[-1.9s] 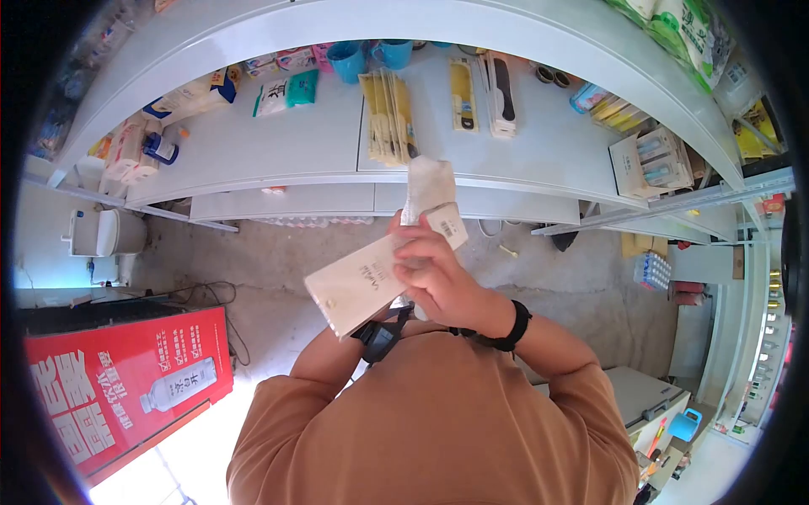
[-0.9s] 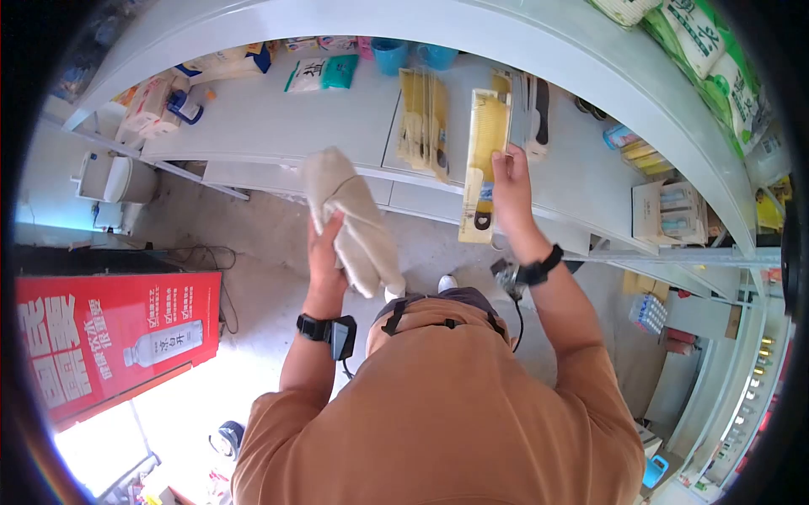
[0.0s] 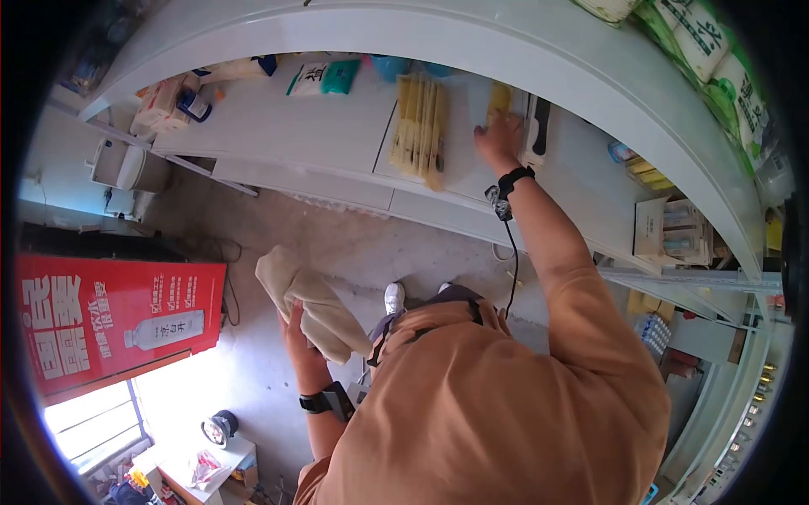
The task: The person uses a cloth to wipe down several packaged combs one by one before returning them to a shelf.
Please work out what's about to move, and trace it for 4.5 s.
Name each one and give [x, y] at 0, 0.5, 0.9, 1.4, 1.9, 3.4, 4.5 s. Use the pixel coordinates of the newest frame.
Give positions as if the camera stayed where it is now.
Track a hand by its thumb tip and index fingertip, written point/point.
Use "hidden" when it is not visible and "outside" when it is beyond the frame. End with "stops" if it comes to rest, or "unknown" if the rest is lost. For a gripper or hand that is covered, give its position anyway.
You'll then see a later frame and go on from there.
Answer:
beige wiping cloth: [310, 303] [315, 298] [333, 274] [420, 284] [458, 340] [495, 351] [541, 392]
packaged yellow comb: [499, 107] [510, 106] [489, 149] [445, 275] [500, 367] [594, 445] [652, 423]
left hand: [298, 302]/[290, 287] [306, 296]/[297, 278] [326, 266]/[323, 247] [421, 253]/[444, 235] [459, 319]/[477, 282] [486, 356]/[511, 332] [549, 395]/[556, 358]
right hand: [474, 125]/[493, 109] [497, 128]/[508, 114] [499, 200]/[502, 168] [498, 335]/[479, 299] [529, 373]/[551, 336] [565, 405]/[586, 384] [600, 385]/[609, 375]

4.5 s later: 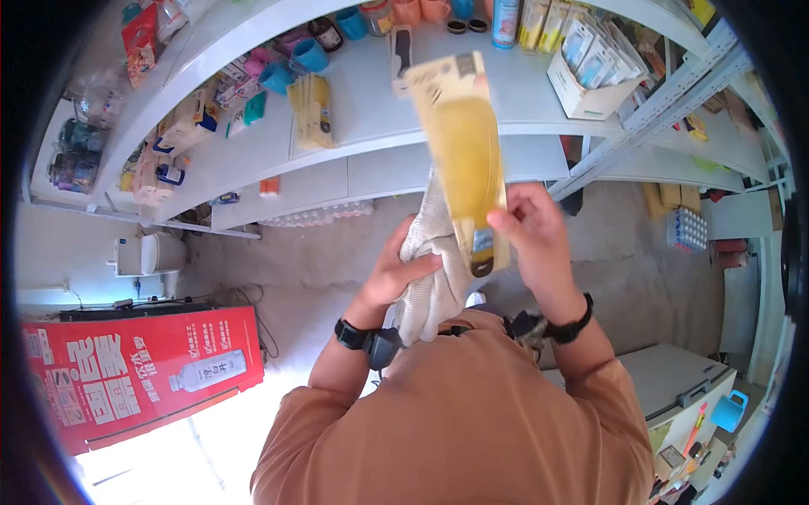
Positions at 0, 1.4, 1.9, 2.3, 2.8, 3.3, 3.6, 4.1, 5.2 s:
beige wiping cloth: [434, 259] [388, 188] [349, 220] [352, 243] [362, 239] [421, 218] [433, 210] [410, 199] [240, 249]
packaged yellow comb: [464, 164] [441, 177] [395, 129] [304, 216] [320, 206] [468, 200] [531, 255] [467, 237] [318, 101]
left hand: [439, 256]/[437, 216] [386, 231]/[381, 186] [351, 232]/[340, 206] [329, 226]/[343, 209] [341, 220]/[356, 204] [426, 236]/[413, 198] [438, 233]/[417, 191] [411, 228]/[385, 178] [234, 250]/[231, 241]
right hand: [492, 217]/[503, 201] [455, 191]/[458, 167] [414, 193]/[424, 175] [379, 223]/[362, 212] [403, 222]/[386, 212] [447, 231]/[450, 195] [484, 239]/[502, 216] [432, 217]/[447, 193] [341, 90]/[345, 90]

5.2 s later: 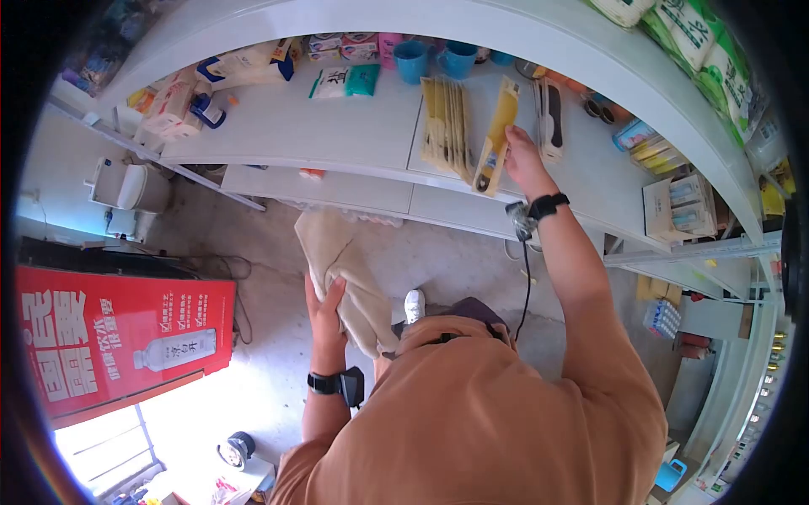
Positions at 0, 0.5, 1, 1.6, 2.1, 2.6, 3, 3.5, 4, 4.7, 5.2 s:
beige wiping cloth: [348, 278] [338, 283] [392, 274] [410, 284] [406, 286] [460, 247] [509, 261] [528, 290] [581, 322] [625, 328] [620, 337]
packaged yellow comb: [498, 135] [473, 131] stops
packaged black comb: [552, 117] [552, 117] [552, 117] [553, 116] [561, 117] [529, 177] [542, 237] [552, 253] [606, 302] [646, 319] [648, 325]
left hand: [343, 278]/[330, 259] [332, 284]/[321, 269] [390, 272]/[376, 256] [409, 284]/[393, 267] [404, 284]/[388, 265] [457, 234]/[450, 213] [519, 224]/[528, 215] [537, 267]/[539, 247] [586, 305]/[588, 279] [633, 309]/[633, 294] [626, 319]/[624, 303]
right hand: [505, 128]/[501, 127] [477, 122]/[477, 122] [523, 112]/[531, 106] [544, 130]/[564, 119] [562, 124]/[569, 123] [549, 250]/[557, 212] [548, 315]/[556, 277] [564, 327]/[573, 299] [607, 347]/[619, 331] [647, 351]/[653, 340] [646, 353]/[652, 343]

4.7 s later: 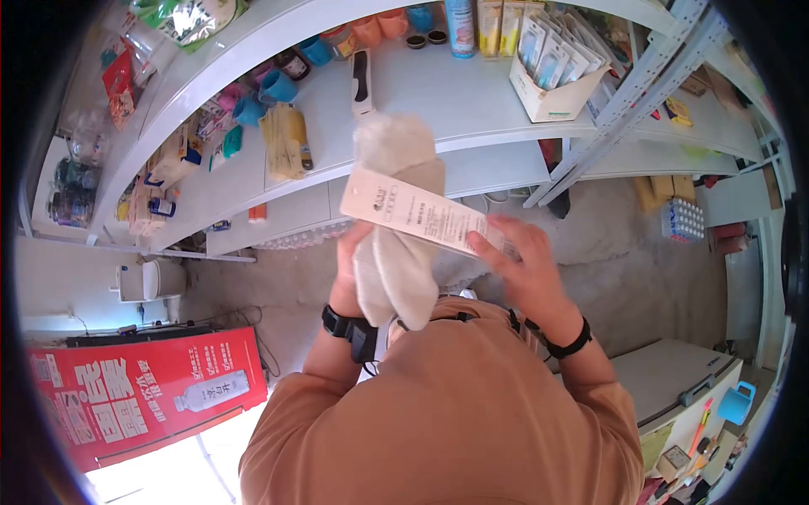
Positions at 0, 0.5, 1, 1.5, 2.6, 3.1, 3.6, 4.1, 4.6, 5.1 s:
beige wiping cloth: [396, 240] [424, 254] [415, 272] [434, 238] [238, 270] [224, 266] [226, 267] [234, 263] [238, 267] [237, 287]
packaged black comb: [423, 216] [417, 219] [353, 229] [384, 171] [379, 103] [259, 125] stops
bunch of packaged yellow combs: [292, 141] [292, 141] [292, 141] [292, 141] [292, 141] [288, 140] [286, 139] [289, 138] [286, 130] [319, 88]
left hand: [370, 214]/[396, 196] [400, 229]/[414, 211] [408, 252]/[413, 228] [444, 251]/[433, 214] [228, 269]/[232, 258] [217, 266]/[220, 256] [219, 265]/[223, 256] [227, 263]/[230, 253] [230, 266]/[232, 256] [230, 287]/[232, 281]
right hand: [508, 260]/[472, 240] [496, 263]/[460, 245] [446, 292]/[414, 254] [432, 254]/[439, 195] [429, 117]/[439, 105] [278, 141]/[309, 124] [271, 139]/[305, 120] [276, 149]/[302, 118] [272, 128]/[291, 119] [304, 91]/[314, 62]

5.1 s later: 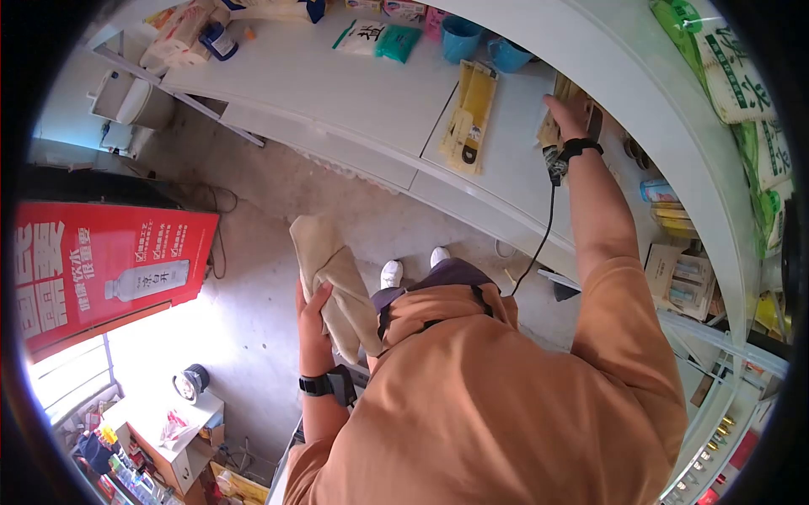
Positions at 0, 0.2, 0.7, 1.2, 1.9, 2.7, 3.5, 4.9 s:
beige wiping cloth: [335, 284] [333, 291] [331, 285] [326, 284] [331, 283] [331, 287] [350, 271] [356, 269]
bunch of packaged yellow combs: [560, 114] [554, 106] [533, 102] [534, 104] [537, 112] [537, 112] [538, 117] [531, 113]
left hand: [329, 284]/[319, 261] [324, 290]/[316, 268] [323, 282]/[314, 260] [318, 282]/[312, 262] [323, 283]/[315, 257] [323, 287]/[320, 262] [346, 270]/[343, 244] [351, 265]/[347, 241]
right hand: [544, 97]/[574, 82] [533, 100]/[563, 80] [515, 107]/[554, 92] [512, 102]/[553, 87] [445, 120]/[499, 104] [458, 137]/[498, 108] [538, 113]/[572, 118] [547, 110]/[548, 105]

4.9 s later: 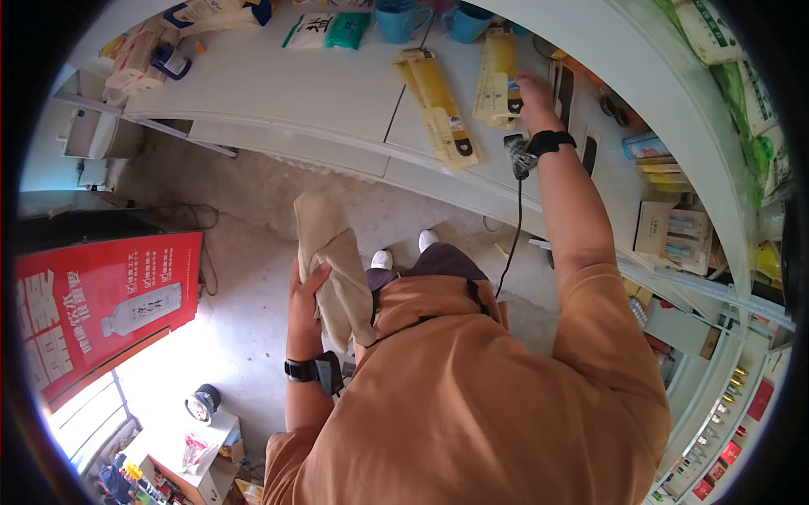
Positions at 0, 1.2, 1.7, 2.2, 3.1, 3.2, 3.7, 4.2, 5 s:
beige wiping cloth: [334, 268] [363, 94] stops
left hand: [326, 265]/[320, 240] [486, 91]/[483, 82] [485, 96]/[485, 88] [475, 95]/[476, 92] [479, 96]/[473, 91] [478, 97]/[474, 88] [489, 102]/[487, 90] [493, 97]/[488, 88] [497, 97]/[478, 74]
right hand: [514, 76]/[515, 70] [507, 89]/[511, 89] [506, 89]/[508, 91] [501, 87]/[506, 88] [499, 88]/[504, 86] [499, 90]/[502, 87] [508, 92]/[511, 84] stops

